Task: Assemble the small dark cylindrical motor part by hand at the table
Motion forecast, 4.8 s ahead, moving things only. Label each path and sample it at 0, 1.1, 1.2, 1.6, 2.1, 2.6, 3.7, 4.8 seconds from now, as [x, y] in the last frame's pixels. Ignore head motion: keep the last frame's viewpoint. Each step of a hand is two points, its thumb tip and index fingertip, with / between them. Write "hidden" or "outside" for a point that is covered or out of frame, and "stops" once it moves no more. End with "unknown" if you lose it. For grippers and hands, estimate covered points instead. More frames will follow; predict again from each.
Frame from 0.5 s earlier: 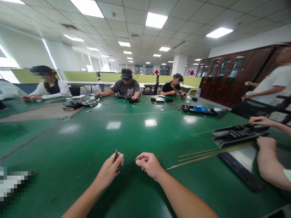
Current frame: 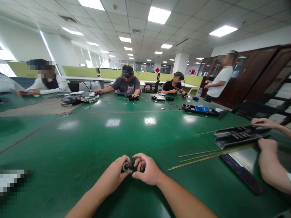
right hand: [134, 177]/[133, 158] [135, 171]/[133, 168] stops

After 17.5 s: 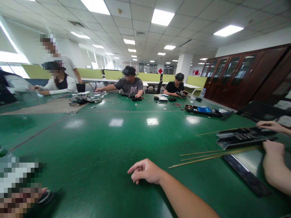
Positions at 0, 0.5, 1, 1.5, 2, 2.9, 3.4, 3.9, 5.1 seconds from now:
right hand: [132, 179]/[129, 173] [131, 183]/[128, 175] [133, 173]/[132, 166] [137, 168]/[136, 155] [136, 168]/[135, 161] [134, 167]/[134, 165] stops

